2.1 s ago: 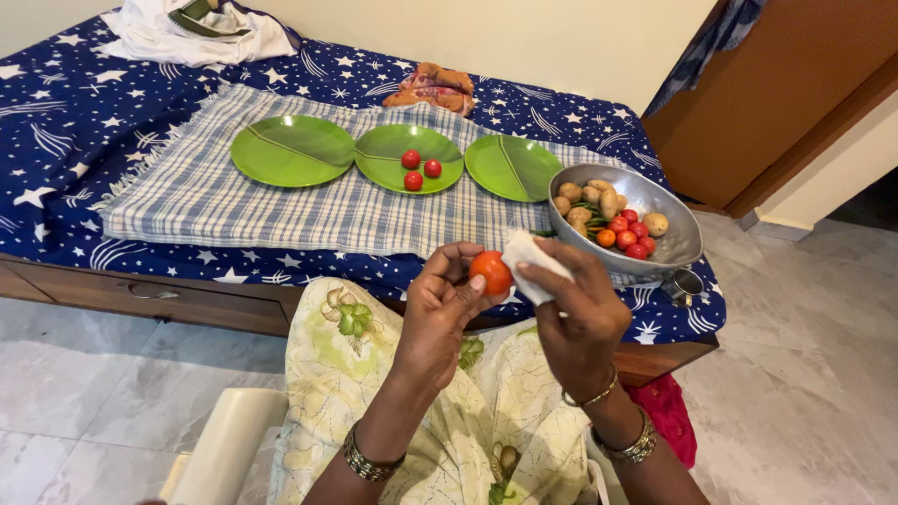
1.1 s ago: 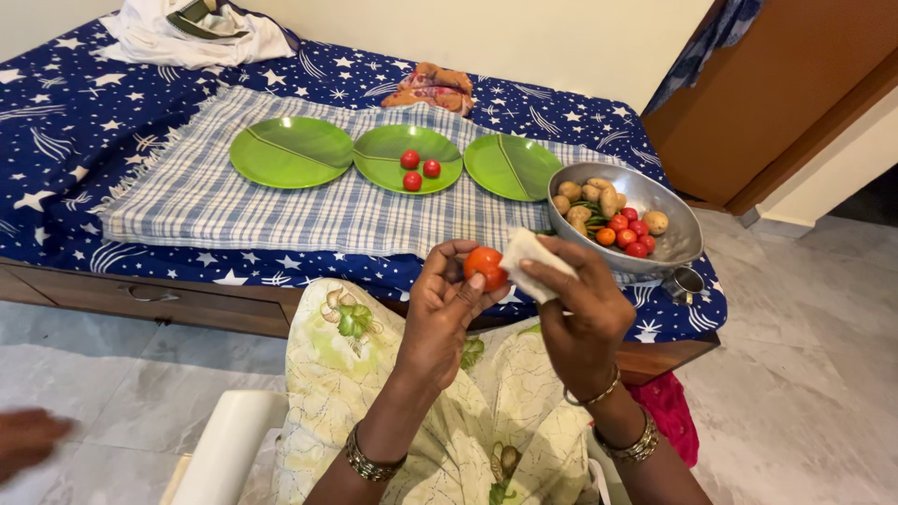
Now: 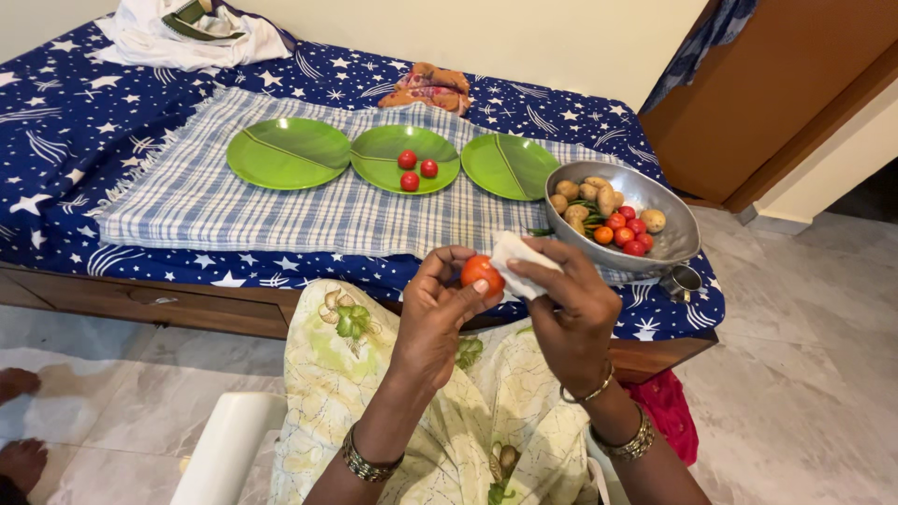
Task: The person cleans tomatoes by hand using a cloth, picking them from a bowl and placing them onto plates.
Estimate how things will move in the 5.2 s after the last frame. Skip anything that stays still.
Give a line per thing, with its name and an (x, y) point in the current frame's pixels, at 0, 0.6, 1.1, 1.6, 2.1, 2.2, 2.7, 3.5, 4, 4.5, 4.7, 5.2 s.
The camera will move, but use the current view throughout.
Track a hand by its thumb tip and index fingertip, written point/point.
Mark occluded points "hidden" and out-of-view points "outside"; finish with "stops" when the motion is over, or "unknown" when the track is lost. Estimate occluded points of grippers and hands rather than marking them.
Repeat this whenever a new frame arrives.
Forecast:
red tomato: (481, 275) (478, 270) (478, 268) (465, 264) (461, 249) (467, 248) (441, 245) (439, 212) (448, 209) (449, 217) (445, 223) (452, 214)
small white wiping cloth: (518, 264) (513, 271) (513, 269) (536, 256) hidden hidden hidden hidden (465, 201) (472, 206) (458, 209) (468, 213)
left hand: (484, 280)/(475, 254) (484, 281)/(479, 241) (487, 280)/(485, 248) (460, 265)/(456, 247) (457, 246)/(457, 235) (462, 246)/(462, 235) (436, 242)/(436, 235) (439, 209)/(435, 202) (454, 214)/(449, 198) (453, 226)/(450, 207) (453, 230)/(449, 212) (452, 224)/(456, 200)
right hand: (531, 286)/(515, 258) (527, 298)/(509, 269) (522, 291)/(510, 267) (549, 267)/(536, 256) (518, 292)/(538, 297) (496, 269)/(512, 274) (452, 217)/(457, 218) (520, 188)/(520, 182) (469, 215)/(463, 198) (477, 217)/(474, 202) (468, 221)/(462, 207) (474, 225)/(468, 210)

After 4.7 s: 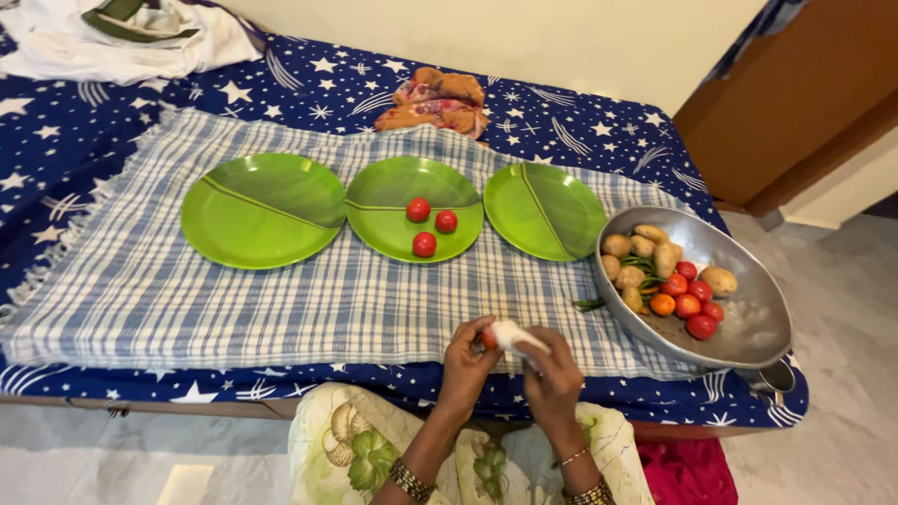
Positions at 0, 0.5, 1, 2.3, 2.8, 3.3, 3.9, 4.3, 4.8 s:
red tomato: (490, 337) (498, 323) (503, 327) (489, 325) (493, 324) (495, 323) (496, 325) (500, 327) (519, 328)
small white wiping cloth: (515, 338) (522, 328) (524, 325) (507, 322) (509, 325) (519, 322) (520, 333) (524, 332) (527, 355)
left hand: (501, 349)/(495, 320) (498, 338)/(504, 305) (506, 341)/(506, 312) (500, 336)/(500, 307) (503, 338)/(499, 310) (498, 334)/(491, 310) (499, 333)/(496, 316) (502, 333)/(498, 317) (519, 346)/(514, 312)
right hand: (529, 353)/(522, 338) (531, 345)/(523, 327) (527, 343)/(522, 323) (511, 341)/(508, 323) (521, 340)/(518, 317) (526, 337)/(527, 317) (528, 351)/(528, 331) (530, 347)/(533, 328) (535, 382)/(532, 360)

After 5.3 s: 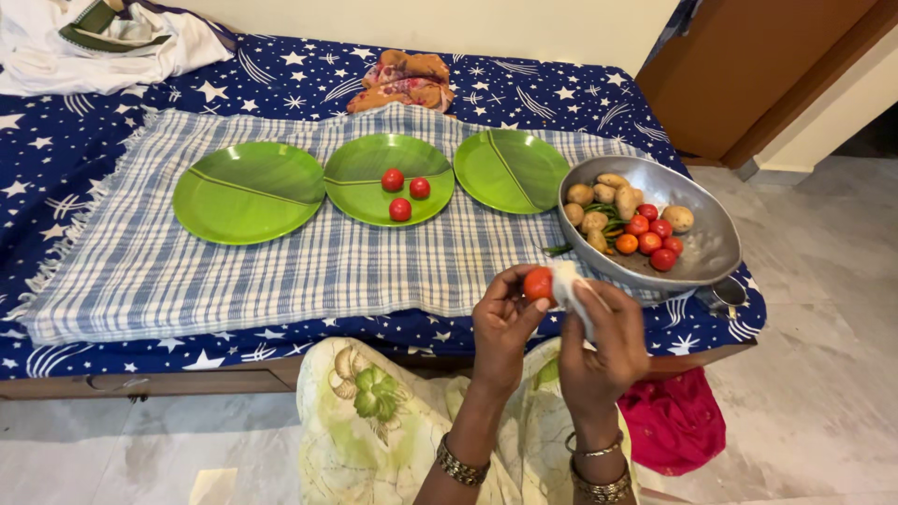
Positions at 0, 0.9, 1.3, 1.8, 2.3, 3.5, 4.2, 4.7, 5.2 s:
red tomato: (540, 285) (517, 321) (531, 327) (527, 323) (531, 329) (544, 333) (553, 337) (556, 341) (562, 345)
small white wiping cloth: (568, 288) (554, 328) (558, 339) (560, 343) (571, 345) (579, 350) (589, 348) (592, 349) (597, 349)
left hand: (545, 302)/(534, 269) (513, 336)/(509, 300) (535, 349)/(525, 310) (531, 343)/(521, 299) (532, 345)/(527, 308) (547, 348)/(534, 318) (551, 352)/(544, 314) (553, 353)/(547, 320) (567, 366)/(560, 316)
right hand: (574, 309)/(582, 289) (560, 351)/(565, 326) (563, 366)/(570, 342) (567, 368)/(575, 346) (577, 365)/(586, 340) (574, 356)/(585, 333) (584, 352)/(593, 330) stops

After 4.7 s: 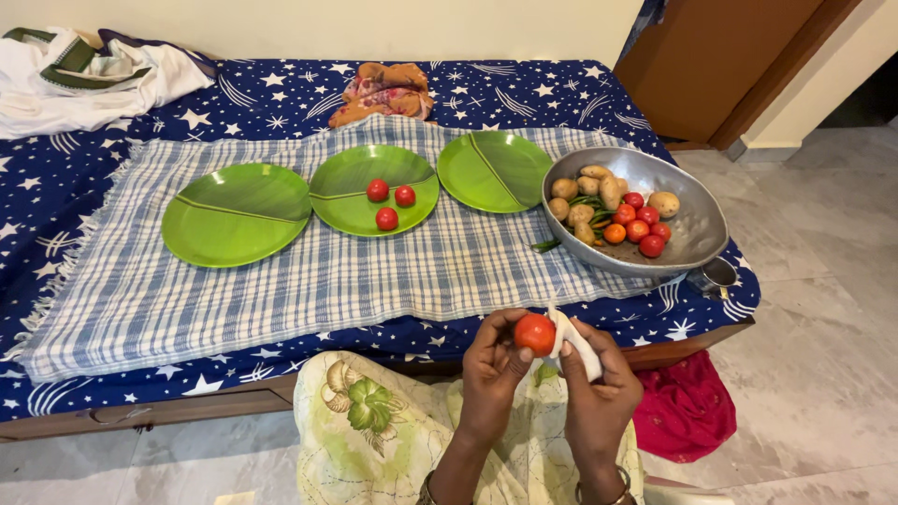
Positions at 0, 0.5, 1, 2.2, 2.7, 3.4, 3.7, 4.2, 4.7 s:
left hand: (532, 346)/(525, 314) (544, 358)/(538, 310) (537, 349)/(529, 300) (542, 355)/(533, 308) (537, 347)/(532, 308) (542, 346)/(544, 317) stops

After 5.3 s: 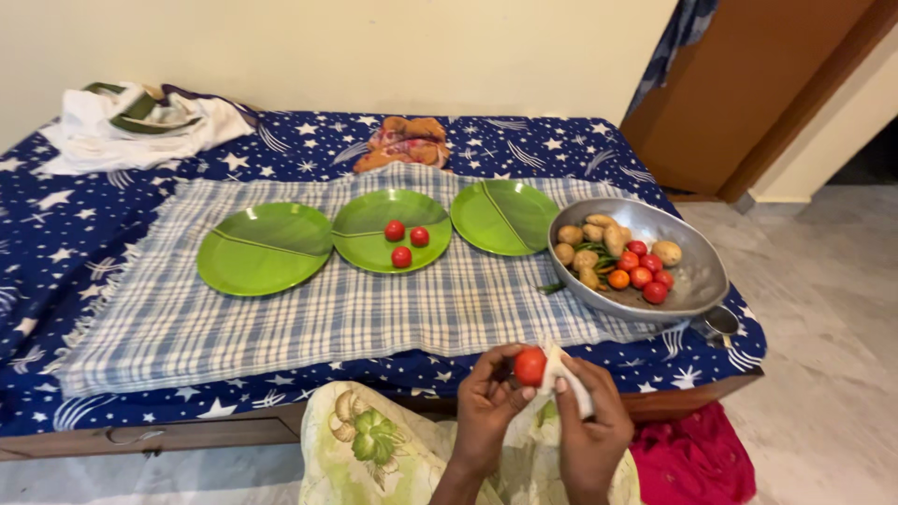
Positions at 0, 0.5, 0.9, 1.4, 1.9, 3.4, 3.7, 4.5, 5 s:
red tomato: (530, 366) (510, 299) (486, 210) (485, 215) (489, 258) (534, 360) (546, 362) (507, 340) (501, 337)
small white wiping cloth: (561, 376) (538, 296) (508, 213) (499, 205) (503, 283) (571, 380) (580, 375) (545, 342) (535, 339)
left hand: (534, 389)/(521, 349) (515, 317)/(506, 282) (496, 223)/(490, 195) (492, 234)/(490, 202) (487, 269)/(480, 246) (539, 373)/(525, 344) (541, 371)/(533, 343) (501, 346)/(500, 324) (490, 343)/(495, 319)
right hand: (559, 384)/(566, 358) (537, 301)/(539, 280) (505, 226)/(505, 209) (504, 227)/(494, 205) (504, 299)/(507, 279) (567, 393)/(573, 368) (576, 388)/(581, 364) (547, 354)/(548, 333) (537, 352)/(537, 332)

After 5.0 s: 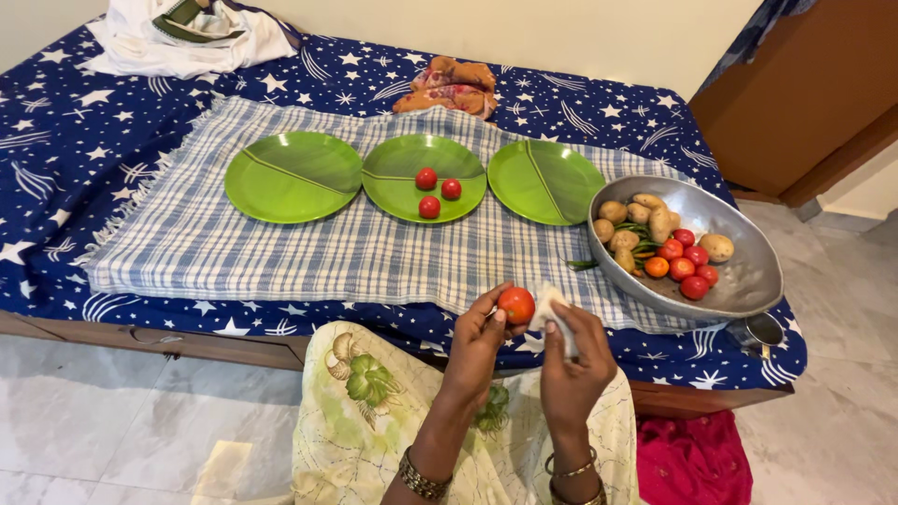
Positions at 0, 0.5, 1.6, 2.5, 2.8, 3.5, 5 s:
red tomato: (515, 304) (512, 304) (498, 277) (488, 299) (486, 297) (479, 275) (471, 294)
small white wiping cloth: (551, 310) (540, 307) (522, 301) (507, 303) (502, 311) (502, 265) (492, 298)
left hand: (503, 308)/(512, 285) (507, 305)/(513, 282) (493, 278)/(496, 261) (495, 307)/(494, 284) (497, 308)/(495, 284) (491, 292)/(478, 256) (481, 312)/(470, 275)
right hand: (551, 323)/(555, 303) (543, 317)/(545, 299) (522, 315)/(525, 297) (513, 324)/(508, 300) (511, 325)/(512, 296) (507, 280)/(506, 255) (503, 314)/(501, 290)

